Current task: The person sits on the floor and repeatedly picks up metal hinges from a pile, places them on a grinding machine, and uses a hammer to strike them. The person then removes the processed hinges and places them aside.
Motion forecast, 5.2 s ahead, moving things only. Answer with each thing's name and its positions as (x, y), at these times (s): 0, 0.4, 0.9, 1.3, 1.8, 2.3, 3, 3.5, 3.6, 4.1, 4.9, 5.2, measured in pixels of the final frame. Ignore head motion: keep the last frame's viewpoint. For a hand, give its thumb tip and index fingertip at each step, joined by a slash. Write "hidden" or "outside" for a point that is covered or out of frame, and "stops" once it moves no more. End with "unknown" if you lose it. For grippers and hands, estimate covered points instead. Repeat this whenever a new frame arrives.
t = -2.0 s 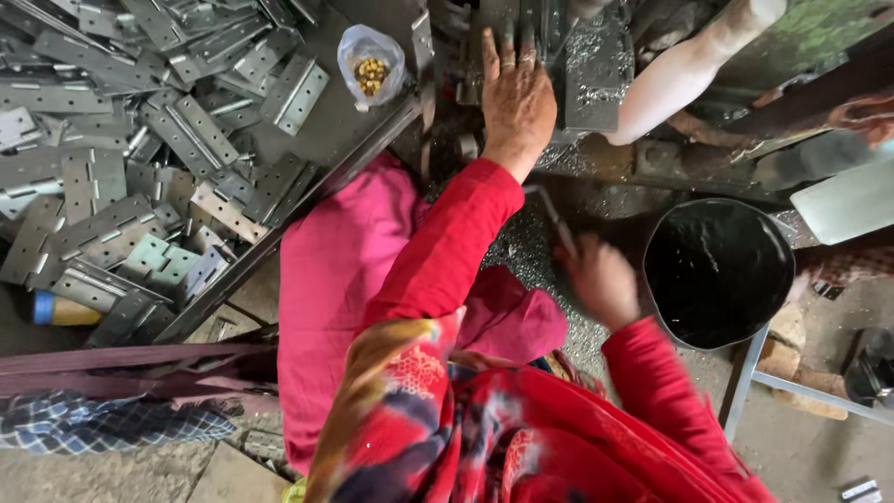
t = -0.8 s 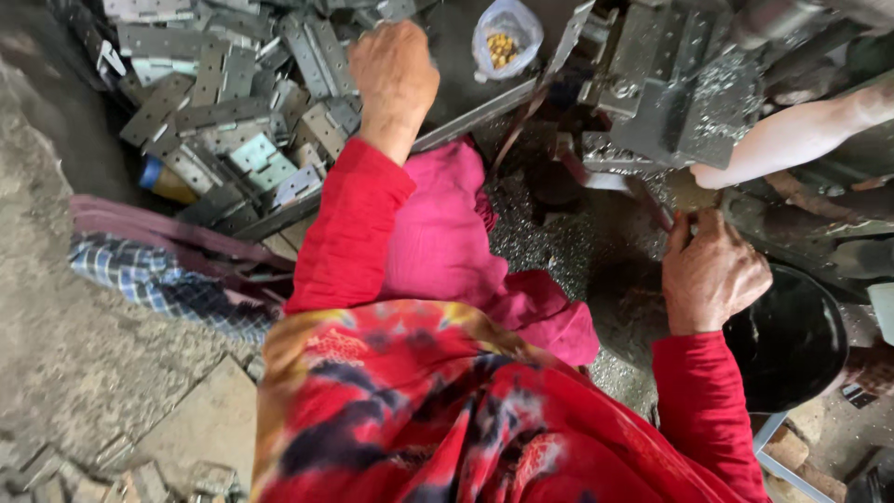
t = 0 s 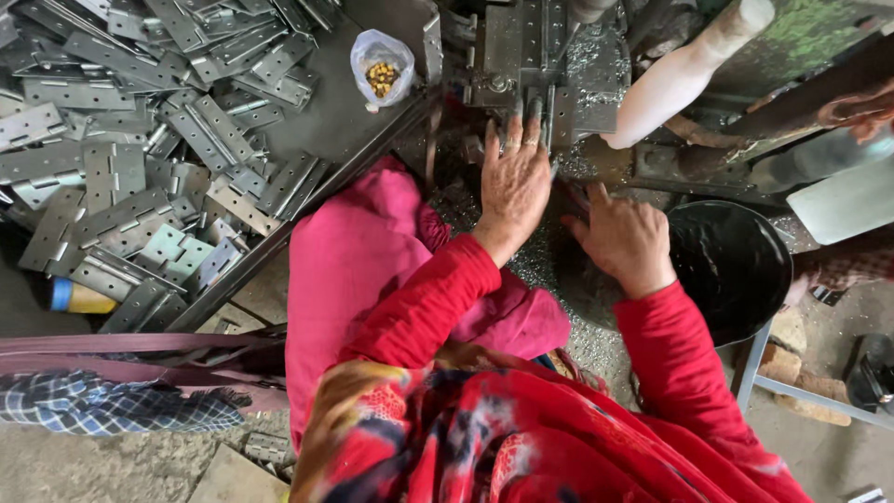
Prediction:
bent metal lever handle: (573, 197) (571, 195) (559, 231) (564, 227) (561, 232) (565, 225) (578, 199) (563, 180) (564, 178) (561, 208) (561, 229) (563, 236)
steel butt hinge: (548, 115) (539, 95) (538, 84) (540, 65) (540, 45) (543, 37) (539, 76) (540, 81) (541, 74) (536, 79) (533, 62) (537, 51)
left hand: (549, 159)/(536, 133) (552, 140)/(523, 114) (545, 122)/(528, 95) (546, 100)/(533, 76) (539, 90)/(533, 65) (537, 69)/(532, 39) (563, 90)/(562, 79) (561, 114)/(526, 80) (562, 101)/(528, 75) (549, 118)/(527, 86) (540, 101)/(530, 73) (543, 80)/(535, 50)
right hand: (571, 223)/(598, 191) (563, 222)/(590, 197) (556, 254)/(578, 249) (554, 245)/(579, 242) (556, 248)/(580, 238) (555, 252)/(576, 249) (587, 174)/(599, 176) (575, 183)/(601, 171) (575, 189)/(603, 177) (564, 236)/(592, 225) (551, 253)/(575, 248) (557, 256)/(583, 249)

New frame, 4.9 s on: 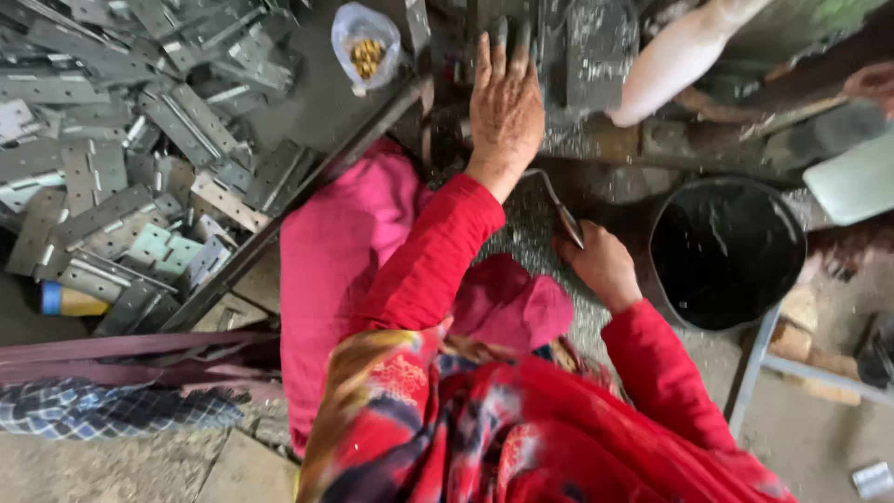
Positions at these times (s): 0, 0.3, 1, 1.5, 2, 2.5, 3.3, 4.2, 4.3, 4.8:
bent metal lever handle: (563, 215) (565, 222) (568, 173) (562, 173) (578, 171) (568, 216) (567, 194) (567, 197) (561, 227) (588, 185)
steel butt hinge: (534, 38) (538, 25) (538, 19) (538, 19) (538, 19) hidden hidden hidden hidden hidden
dark steel butt hinge: (285, 175) (285, 175) (275, 152) (447, 79) (534, 107) (542, 75) (542, 58) (539, 37) (533, 31) (545, 125)
left hand: (542, 80)/(531, 49) (545, 57)/(536, 24) (304, 151)/(272, 127) (433, 75)/(440, 55) (530, 150)/(529, 121) (545, 109)/(531, 74) (543, 90)/(532, 70) (545, 71)/(534, 45) (544, 58)/(533, 29) (524, 161)/(525, 142)
right hand: (553, 241)/(578, 235) (559, 244)/(586, 236) (596, 162)/(614, 151) (586, 164)/(603, 155) (580, 167)/(602, 162) (565, 237)/(592, 233) (567, 224)/(590, 226) (569, 223)/(589, 223) (556, 238)/(576, 237) (609, 148)/(626, 132)

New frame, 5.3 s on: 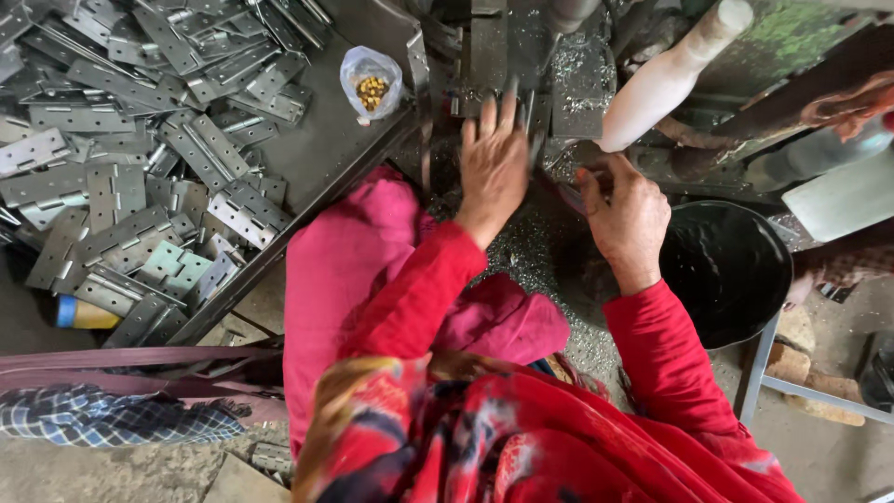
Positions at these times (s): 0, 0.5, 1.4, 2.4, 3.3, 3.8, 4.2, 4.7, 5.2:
bent metal lever handle: (567, 194) (559, 229) (560, 213) (559, 241) (549, 179) (548, 175) (554, 172) (559, 171) (551, 166)
dark steel butt hinge: (525, 119) (523, 78) (531, 74) (533, 54) (523, 42) stops
grey steel butt hinge: (278, 103) (278, 103) (278, 103) (278, 103) (271, 87) (296, 160) (292, 130) (292, 133) (288, 119)
left hand: (525, 141)/(520, 108) (541, 109)/(514, 69) (535, 118)/(523, 105) (543, 82)/(527, 47) (324, 112)/(244, 95) (339, 176)/(291, 134) (335, 144)/(294, 120) (283, 118)/(271, 110) (306, 139)/(289, 129)
right hand: (582, 173)/(594, 171) (559, 247)/(591, 210) (564, 240)/(591, 240) (553, 258)/(581, 259) (602, 167)/(608, 161) (601, 167)/(610, 169) (605, 167)/(613, 166) (608, 167)/(613, 164) (601, 165)/(604, 158)

